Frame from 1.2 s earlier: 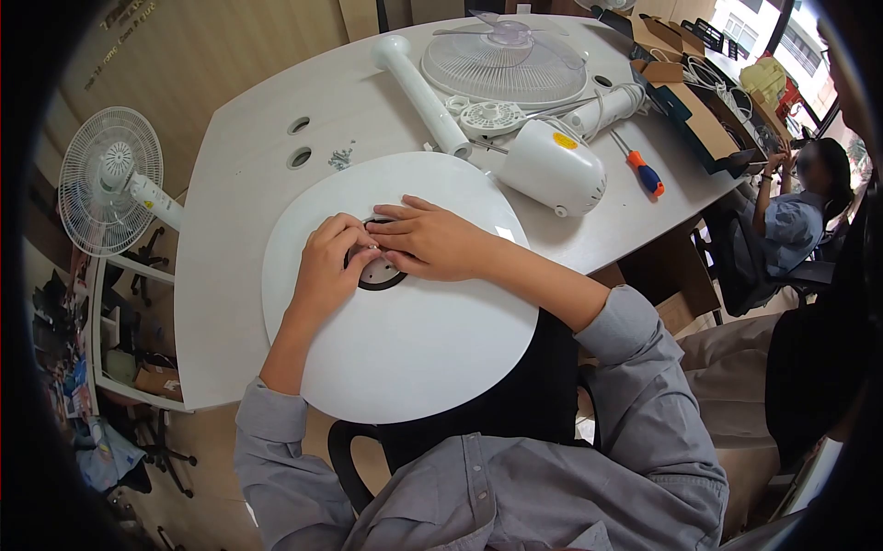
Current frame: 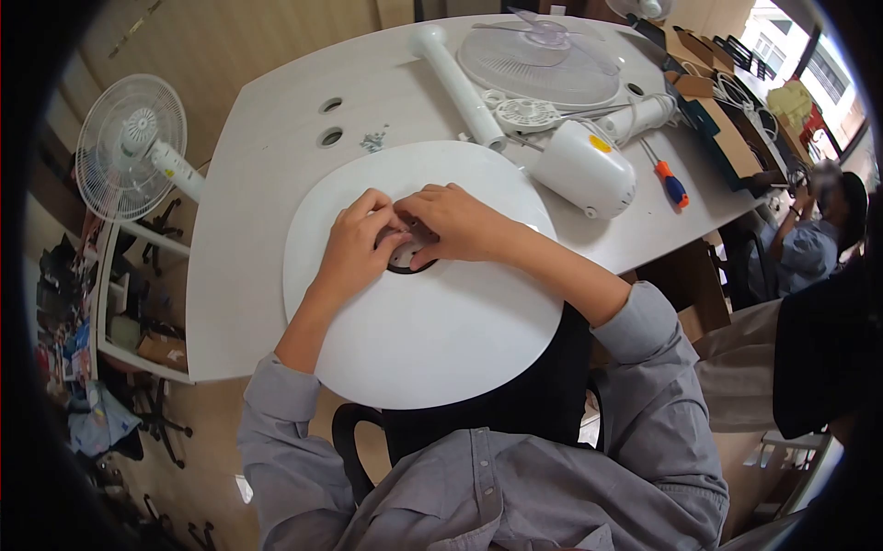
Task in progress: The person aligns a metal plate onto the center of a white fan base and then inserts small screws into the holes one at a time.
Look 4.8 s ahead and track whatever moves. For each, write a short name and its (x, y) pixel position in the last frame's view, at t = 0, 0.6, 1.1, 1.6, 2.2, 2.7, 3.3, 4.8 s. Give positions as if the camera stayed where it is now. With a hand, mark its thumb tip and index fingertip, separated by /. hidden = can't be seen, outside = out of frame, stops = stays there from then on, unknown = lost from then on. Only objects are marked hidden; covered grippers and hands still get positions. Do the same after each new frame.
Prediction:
left hand: (403, 235)/(396, 231) (403, 235)/(395, 230) (405, 236)/(397, 231) (404, 235)/(399, 230) (403, 233)/(398, 230) (407, 233)/(395, 232) (405, 235)/(397, 232) (384, 238)/(376, 222)
right hand: (416, 268)/(406, 229) (415, 265)/(392, 204) (412, 266)/(401, 189) (415, 265)/(390, 194) (414, 266)/(392, 195) (415, 265)/(403, 195) (412, 260)/(403, 215) (415, 260)/(409, 227)

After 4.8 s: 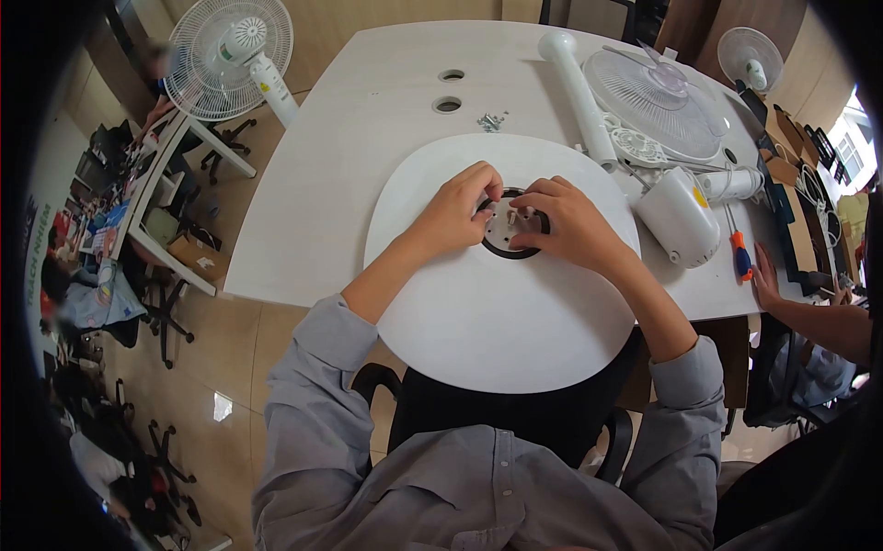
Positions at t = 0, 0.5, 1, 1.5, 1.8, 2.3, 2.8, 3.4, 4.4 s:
left hand: (488, 216)/(489, 198) (498, 214)/(489, 201) (495, 211)/(487, 204) (498, 208)/(497, 197) (493, 194)/(506, 180) (512, 255)/(534, 198) (513, 253)/(528, 192) (510, 255)/(526, 176) (513, 234)/(516, 214)
right hand: (514, 247)/(517, 214) (524, 241)/(536, 222) (522, 241)/(539, 231) (532, 232)/(539, 223) (542, 216)/(543, 213) (550, 222)/(541, 205) (547, 225)/(540, 211) (528, 243)/(531, 210) (642, 302)/(653, 279)

